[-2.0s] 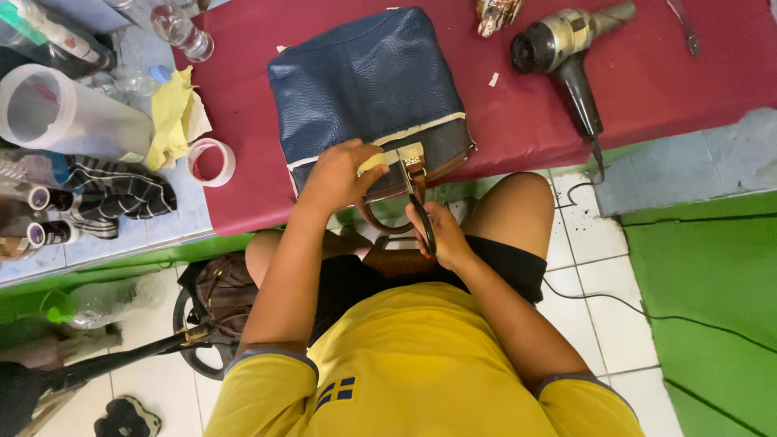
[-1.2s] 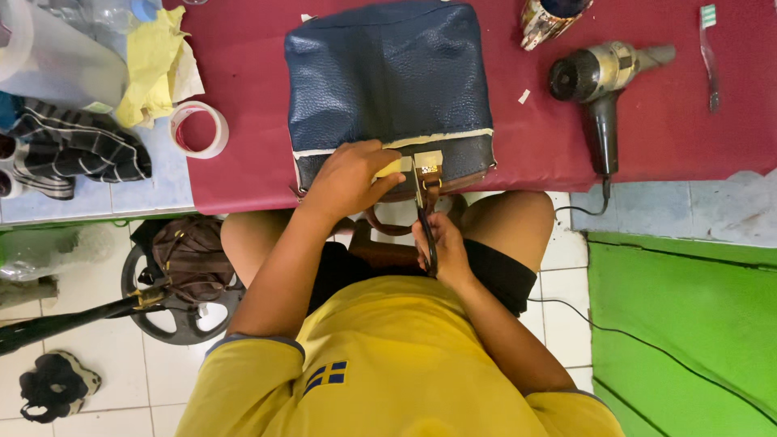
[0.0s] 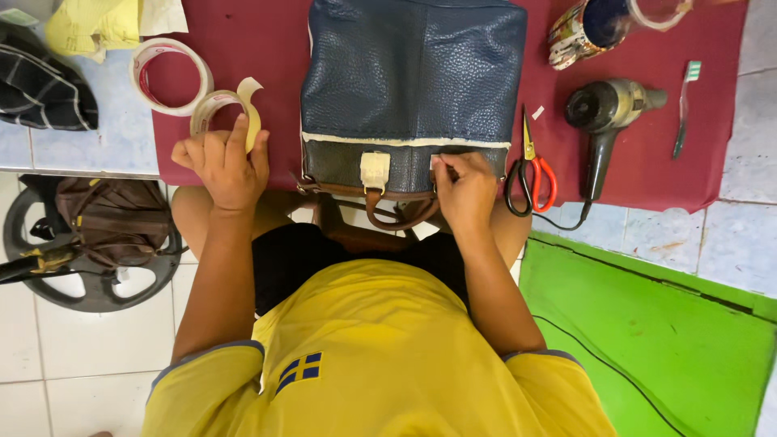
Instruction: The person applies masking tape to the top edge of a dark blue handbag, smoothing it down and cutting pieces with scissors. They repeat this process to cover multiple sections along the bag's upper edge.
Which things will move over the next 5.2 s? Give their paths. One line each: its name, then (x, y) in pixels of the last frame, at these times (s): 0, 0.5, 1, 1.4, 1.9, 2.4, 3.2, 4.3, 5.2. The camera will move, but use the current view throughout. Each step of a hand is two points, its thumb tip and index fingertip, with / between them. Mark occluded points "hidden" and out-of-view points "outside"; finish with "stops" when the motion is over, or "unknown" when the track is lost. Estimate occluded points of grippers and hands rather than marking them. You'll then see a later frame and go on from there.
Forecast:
right hand: (435, 161)/(439, 159) (430, 157)/(436, 152) (438, 171)/(457, 149) (443, 175)/(471, 145) (444, 177)/(474, 150) (443, 174)/(474, 141) (439, 172)/(440, 139) (426, 164)/(418, 148) (429, 179)/(422, 172)

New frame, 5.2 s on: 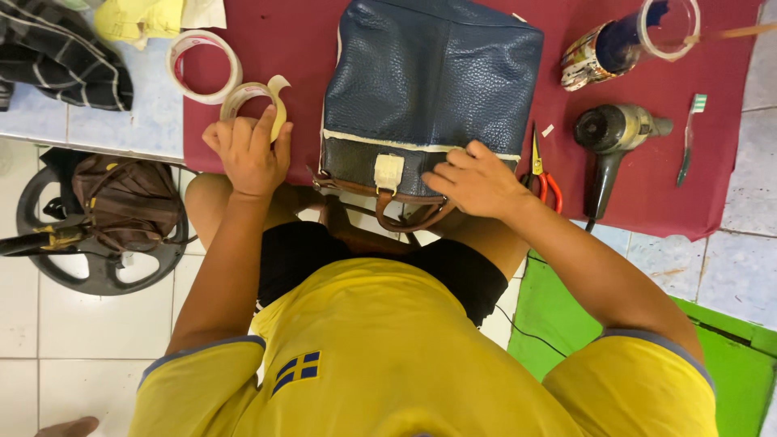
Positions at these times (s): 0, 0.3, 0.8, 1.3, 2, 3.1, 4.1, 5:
beige masking tape roll: (251, 112) (257, 123) (412, 243) (477, 250) (482, 269) (411, 196) (391, 176) (387, 174)
left hand: (289, 126)/(274, 108) (293, 144)/(275, 124) (429, 281)/(429, 262) (497, 283)/(501, 261) (491, 301)/(476, 289) (444, 219)/(429, 214) (423, 197)/(420, 194) (422, 194)/(417, 192)
right hand: (438, 184)/(432, 177) (429, 190)/(423, 180) (444, 246)/(446, 214) (509, 244)/(498, 242) (507, 251)/(507, 247) (467, 198)/(467, 202) (465, 182)/(463, 185) (463, 182)/(462, 187)

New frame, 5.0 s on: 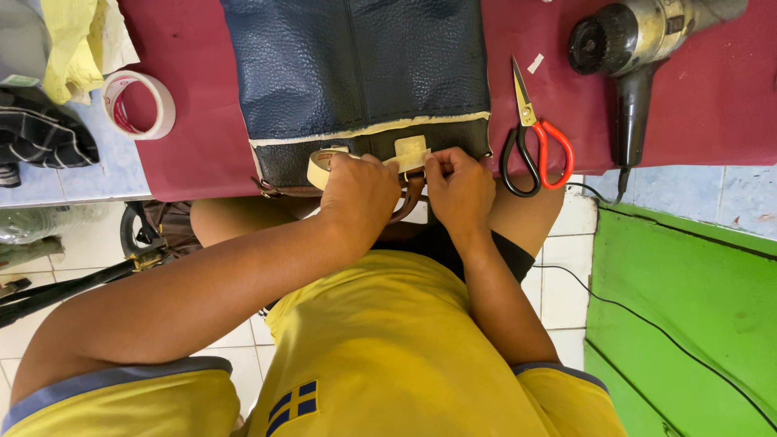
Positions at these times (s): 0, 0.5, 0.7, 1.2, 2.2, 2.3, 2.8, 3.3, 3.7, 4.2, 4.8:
right hand: (429, 158)/(431, 163) (428, 160)/(429, 163) (427, 161)/(428, 163) (425, 159)/(428, 160) (425, 159)/(428, 160) (425, 158)/(429, 160) (421, 160)/(425, 161) (413, 171)/(415, 169) (401, 186)/(400, 165) (395, 192)/(396, 162) (394, 202)/(399, 167)

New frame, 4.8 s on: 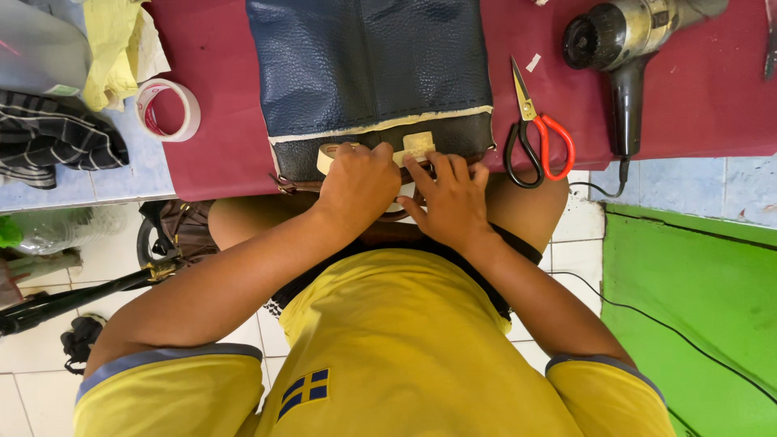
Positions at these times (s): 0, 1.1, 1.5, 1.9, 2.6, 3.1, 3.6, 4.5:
red and black handled scissors: (532, 124) (534, 163) (456, 240) (438, 232) (435, 228) (435, 228) (430, 223) (426, 219)
right hand: (402, 193)/(406, 159) (520, 191)/(542, 183) (463, 261)/(456, 249) (437, 246)/(437, 251) (432, 244)/(432, 247) (433, 245)/(432, 248) (428, 237)/(427, 241) (425, 232)/(425, 241)

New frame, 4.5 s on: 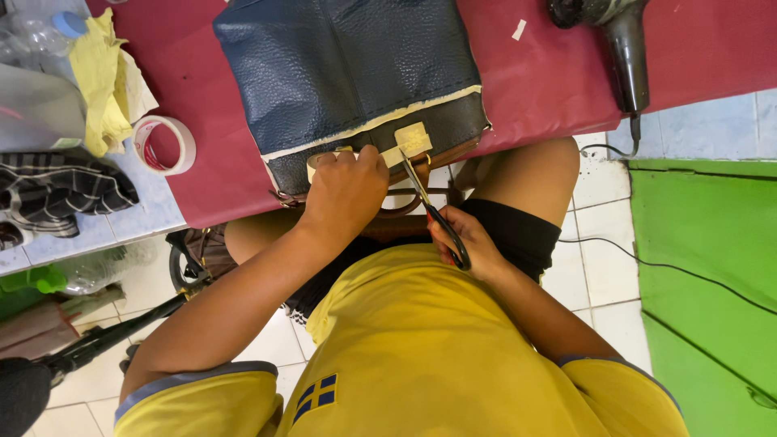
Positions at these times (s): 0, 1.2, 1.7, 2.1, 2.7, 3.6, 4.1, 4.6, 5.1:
red and black handled scissors: (431, 210) (422, 219) (529, 145) (520, 103) stops
beige masking tape roll: (333, 166) (327, 169) (179, 163) (212, 159) stops
left hand: (371, 168)/(366, 171) (368, 176)/(365, 175) (205, 168)/(182, 138) (248, 167)/(207, 152) (401, 182)/(406, 156) (397, 189)/(397, 159) (401, 194)/(396, 157) (393, 183)/(403, 152) (402, 190)/(408, 160)
right hand: (431, 224)/(434, 232) (422, 232)/(428, 238) (510, 169)/(543, 163) (505, 138)/(508, 127) (443, 167)/(425, 154) (434, 163)/(430, 143) (434, 170)/(429, 156) (427, 169)/(416, 156) (431, 176)/(417, 161)

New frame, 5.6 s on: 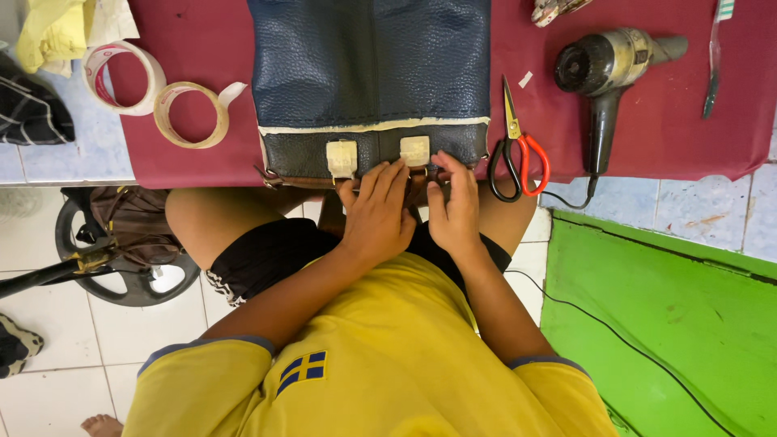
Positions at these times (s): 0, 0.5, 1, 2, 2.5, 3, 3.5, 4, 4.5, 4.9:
left hand: (404, 210)/(406, 166) (401, 207)/(398, 156) (410, 187)/(402, 133) (396, 224)/(399, 173) (403, 226)/(399, 168) (378, 207)/(375, 170) (353, 162)/(355, 145) (370, 192)/(350, 151) (303, 127)/(298, 96) (297, 117)/(302, 99)
right hand: (433, 183)/(439, 154) (440, 174)/(452, 137) (434, 162)/(450, 116) (439, 188)/(451, 149) (444, 189)/(461, 149) (415, 180)/(413, 159) (397, 171)/(398, 150) (383, 188)/(400, 155) (361, 177)/(359, 170) (312, 173)/(311, 154)

